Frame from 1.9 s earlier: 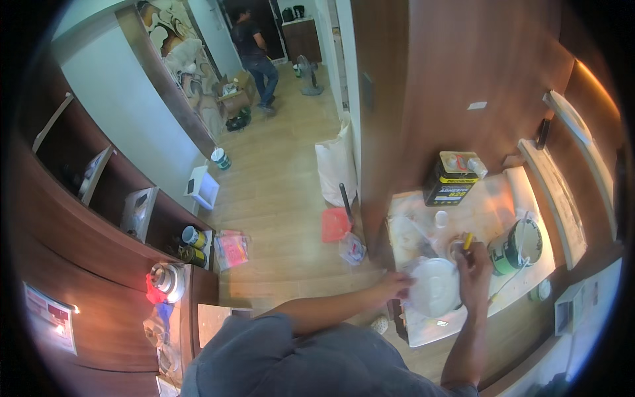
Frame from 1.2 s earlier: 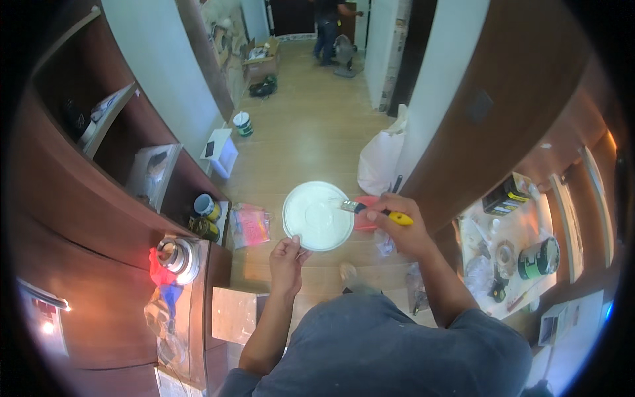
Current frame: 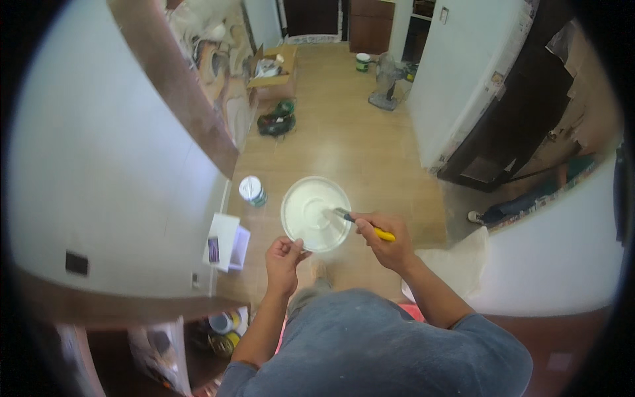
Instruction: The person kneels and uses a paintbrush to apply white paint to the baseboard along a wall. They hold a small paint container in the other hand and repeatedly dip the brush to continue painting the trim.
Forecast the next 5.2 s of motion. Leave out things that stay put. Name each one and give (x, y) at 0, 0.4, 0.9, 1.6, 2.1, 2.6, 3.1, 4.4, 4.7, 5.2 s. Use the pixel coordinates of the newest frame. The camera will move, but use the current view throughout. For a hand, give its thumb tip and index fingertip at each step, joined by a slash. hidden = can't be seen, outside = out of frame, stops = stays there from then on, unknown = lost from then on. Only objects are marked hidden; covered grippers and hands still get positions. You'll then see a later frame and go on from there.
round white paint lid: (316, 213) (311, 120) (235, 159) (306, 34) (305, 25) (346, 13) (371, 20) (385, 40) (380, 41) (381, 45)
small paintbrush with blue and yellow handle: (357, 221) (374, 113) (332, 31) (355, 38) (359, 16) (372, 25) (382, 52) hidden (400, 65) (418, 41)
left hand: (299, 241)/(298, 242) (288, 129)/(290, 132) (226, 159)/(230, 163) (296, 31)/(298, 35) (298, 25)/(301, 27) (340, 8)/(343, 12) (369, 13)/(369, 17) (385, 35)/(386, 37) (382, 36)/(381, 38) (381, 39)/(382, 42)
right hand: (358, 229)/(355, 224) (380, 113)/(375, 114) (334, 33)/(333, 32) (352, 38)/(351, 39) (357, 18)/(358, 18) (366, 25)/(368, 25) (377, 51)/(375, 51) (373, 74)/(373, 76) (395, 65)/(395, 67) (415, 44)/(415, 45)

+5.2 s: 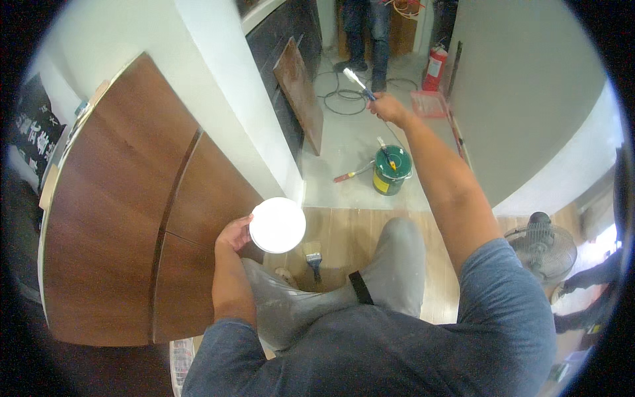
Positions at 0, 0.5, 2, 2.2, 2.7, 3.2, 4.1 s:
round white paint lid: (277, 225) (279, 234) (274, 194) (236, 208) (215, 295) (207, 308) (201, 308)
small paintbrush with blue and yellow handle: (365, 90) (341, 123) (344, 173) (327, 195) (308, 198) stops
left hand: (252, 215)/(260, 216) (256, 219)/(262, 223) (241, 192)/(250, 192) (207, 224)/(215, 217) (199, 296)/(198, 285) (206, 318)/(188, 300) (187, 309)/(186, 301)
right hand: (371, 108)/(369, 110) (350, 134)/(348, 137) (341, 188)/(342, 186) (326, 206)/(325, 207) (310, 204)/(310, 203) stops

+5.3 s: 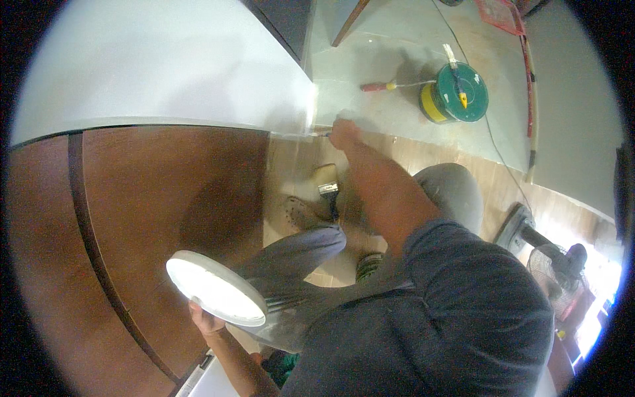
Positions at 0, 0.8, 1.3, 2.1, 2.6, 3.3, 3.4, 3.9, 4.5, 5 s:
round white paint lid: (216, 289) (210, 294) (211, 296) (206, 300) (211, 299) (232, 244) (234, 243) (232, 265) (227, 249) (224, 291)
small paintbrush with blue and yellow handle: (323, 134) (321, 112) (319, 114) (329, 88) (314, 147) (337, 95) (357, 164) (277, 307) (300, 266) (255, 261)
left hand: (191, 305)/(199, 281) (185, 308)/(194, 282) (187, 309)/(196, 286) (184, 311)/(199, 287) (187, 311)/(198, 286) (205, 287)/(211, 277) (213, 285)/(219, 277) (222, 302)/(225, 298) (235, 280)/(234, 271) (240, 307)/(237, 300)
right hand: (335, 132)/(339, 128) (325, 115)/(325, 111) (328, 114)/(331, 111) (334, 95)/(335, 93) (321, 144)/(326, 148) (385, 111)/(361, 95) (419, 181)/(385, 162) (340, 316)/(294, 302) (358, 279)/(314, 260) (285, 273)/(268, 256)

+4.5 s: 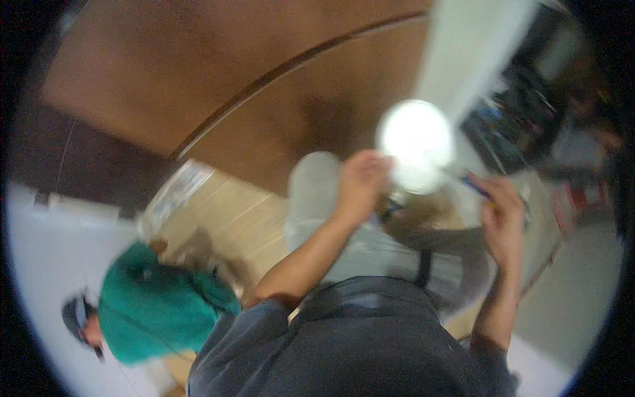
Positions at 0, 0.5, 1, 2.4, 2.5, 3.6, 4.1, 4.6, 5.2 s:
round white paint lid: (416, 146) (393, 159) (334, 188) (305, 203) (305, 204) (307, 204) (303, 201) (321, 182) (380, 169)
small paintbrush with blue and yellow handle: (466, 182) (439, 163) (440, 170) (405, 162) (403, 166) (397, 166) (405, 167) (405, 185) (466, 170)
left hand: (388, 165)/(388, 161) (372, 180)/(369, 177) (288, 188)/(296, 184) (270, 205)/(271, 202) (270, 204)/(271, 202) (272, 203)/(274, 200) (267, 203)/(272, 198) (286, 189)/(289, 184) (339, 180)/(343, 179)
right hand: (487, 205)/(482, 181) (460, 177)/(452, 166) (449, 178)/(445, 177) (393, 167)/(390, 167) (395, 169)/(392, 169) (396, 166)/(393, 168) (401, 172)/(400, 175) (405, 190)/(405, 195) (483, 193)/(481, 174)

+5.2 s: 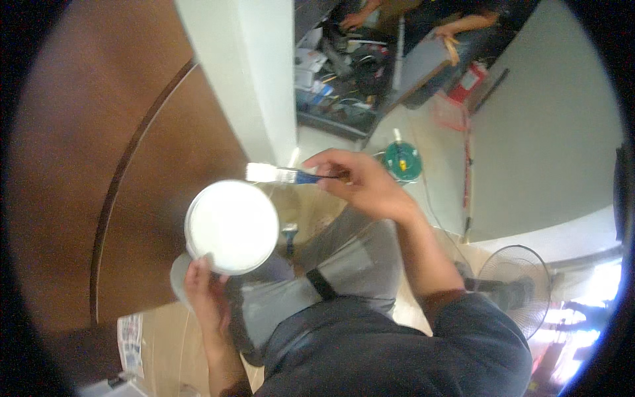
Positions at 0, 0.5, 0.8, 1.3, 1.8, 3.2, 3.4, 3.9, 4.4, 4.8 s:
round white paint lid: (232, 226) (250, 227) (241, 228) (240, 225) (209, 233) (216, 288) stops
small paintbrush with blue and yellow handle: (298, 176) (295, 212) (304, 239) (296, 223) (304, 206) (274, 188) (274, 188) (275, 197) (273, 193) (270, 193)
left hand: (205, 259)/(210, 255) (224, 267)/(226, 261) (227, 268)/(227, 262) (237, 269)/(232, 265) (203, 270)/(204, 266) (186, 309)/(190, 307) (186, 309)/(190, 306) (187, 312)/(188, 309) stops
right hand: (329, 183)/(316, 168) (327, 223)/(304, 208) (335, 240)/(312, 229) (329, 238)/(307, 222) (336, 208)/(318, 198) (277, 196)/(277, 190) (275, 194)/(275, 189) (277, 198)/(280, 195) (275, 198)/(276, 195) (269, 195)/(272, 193)

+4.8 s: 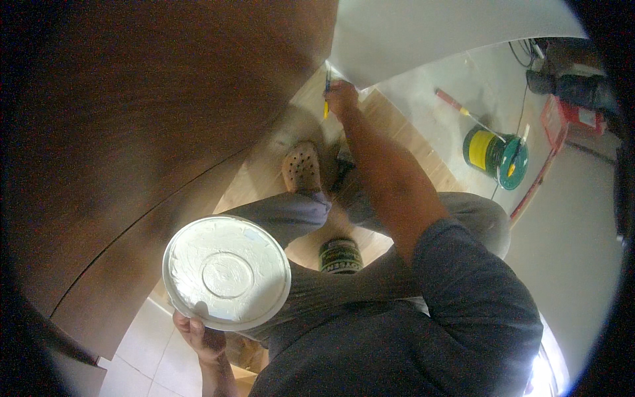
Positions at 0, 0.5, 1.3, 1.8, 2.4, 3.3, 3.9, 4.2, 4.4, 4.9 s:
round white paint lid: (226, 273) (224, 268) (216, 275) (214, 268) (216, 259) (220, 262) (222, 255) (225, 252) (210, 257) (203, 270)
small paintbrush with blue and yellow handle: (327, 89) (339, 101) (308, 87) (344, 109) (363, 99) (328, 80) (368, 103) (407, 101) (425, 94) (433, 118)
left hand: (193, 322)/(189, 295) (193, 318)/(189, 292) (190, 314)/(188, 285) (188, 316)/(186, 288) (187, 309)/(185, 277) (191, 311)/(192, 283) (190, 310)/(188, 279) (192, 300)/(192, 276) (186, 302)/(190, 293) (189, 304)/(193, 294)
right hand: (325, 92)/(330, 90) (337, 104)/(339, 102) (319, 97)/(323, 95) (343, 116)/(349, 117) (360, 114)/(366, 115) (328, 93)/(336, 86) (362, 111)/(362, 110) (401, 108)/(398, 108) (418, 101)/(413, 101) (426, 121)/(425, 126)

